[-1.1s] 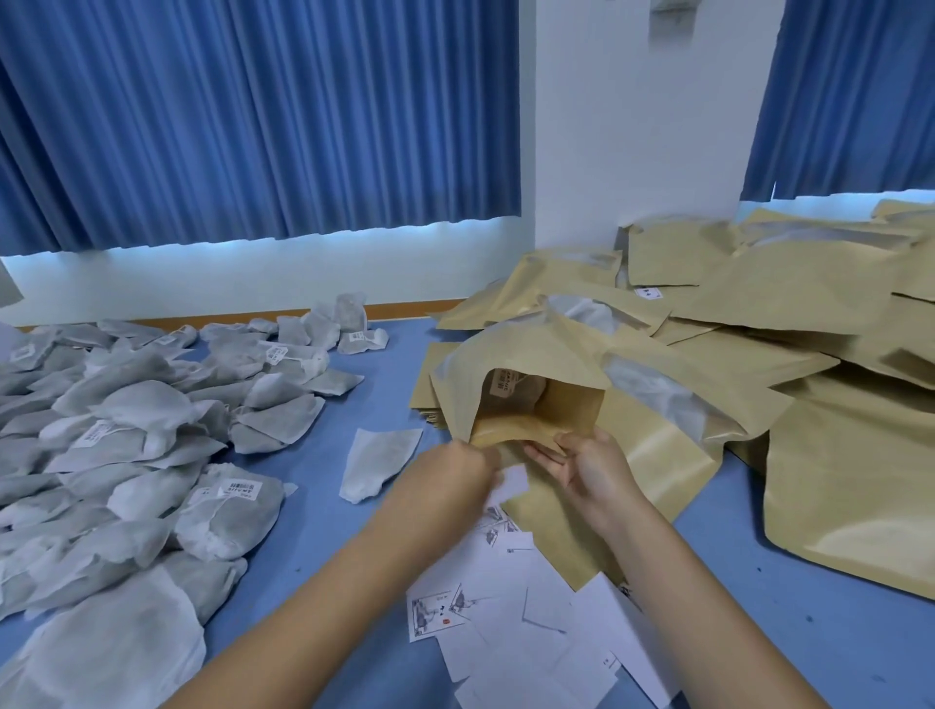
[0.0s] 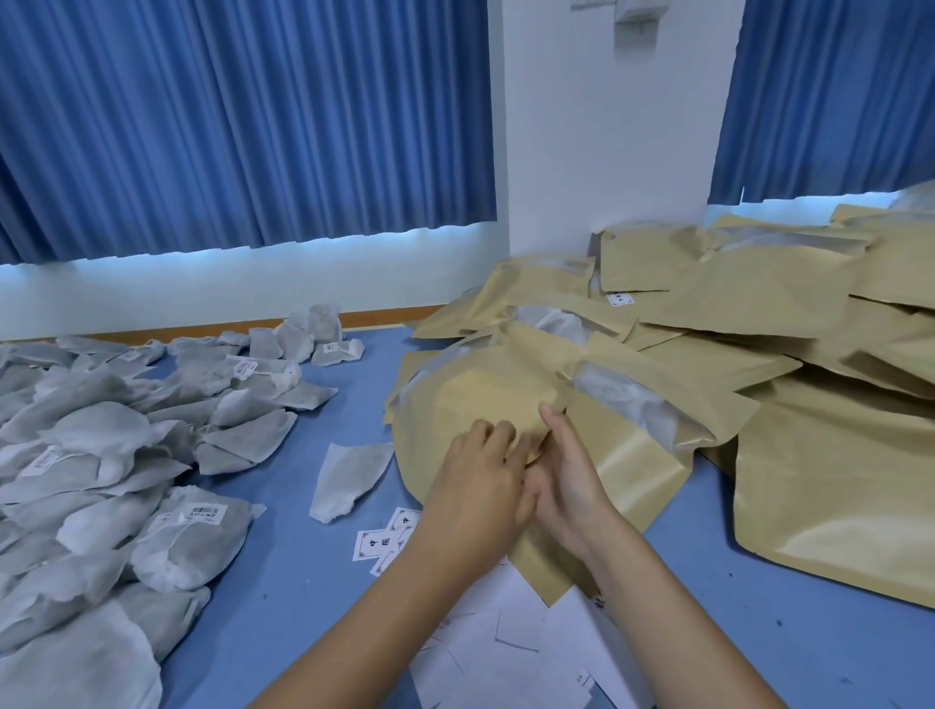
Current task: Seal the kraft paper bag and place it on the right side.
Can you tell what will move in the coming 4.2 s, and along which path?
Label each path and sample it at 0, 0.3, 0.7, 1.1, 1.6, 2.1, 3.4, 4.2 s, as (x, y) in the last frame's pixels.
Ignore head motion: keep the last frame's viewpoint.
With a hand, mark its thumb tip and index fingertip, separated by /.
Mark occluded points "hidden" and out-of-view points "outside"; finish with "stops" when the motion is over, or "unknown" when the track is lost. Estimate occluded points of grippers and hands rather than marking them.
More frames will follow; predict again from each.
kraft paper bag with window: (467, 402) (473, 422) (463, 410) (458, 416) (457, 428) (457, 434) stops
left hand: (535, 460)/(536, 418) (531, 479)/(541, 511) (424, 473)/(420, 473) (432, 488)/(431, 486) (426, 495)/(428, 499) (434, 500)/(433, 501) (455, 495)/(450, 484) (439, 491)/(436, 483)
right hand: (531, 405)/(496, 431) (547, 424)/(519, 438) (522, 433)/(512, 439) (539, 439)/(540, 444) (538, 442)/(539, 454) (513, 453)/(518, 465) (461, 496)/(466, 498) (533, 437)/(559, 449)

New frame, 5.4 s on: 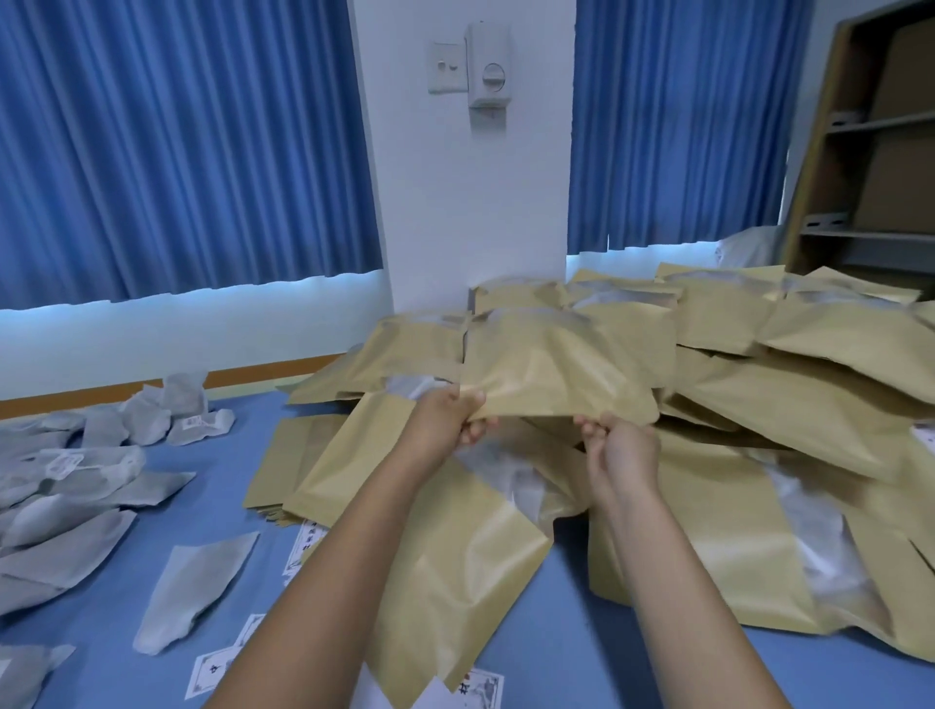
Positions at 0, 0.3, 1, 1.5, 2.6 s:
kraft paper bag with window: (552, 363) (577, 256) (606, 258) stops
kraft paper bag with window: (465, 541) (465, 541) (441, 531) (531, 303) (506, 310)
kraft paper bag with window: (362, 446) (362, 446) (395, 432) (404, 451) (430, 301)
left hand: (480, 393)/(489, 413) (502, 453)/(476, 437) (392, 469)/(324, 437) (355, 447)/(353, 441) (484, 372)/(477, 336)
right hand: (595, 423)/(601, 406) (566, 332)/(563, 330) (502, 480)/(530, 463) (606, 324)/(591, 322) (496, 352)/(491, 349)

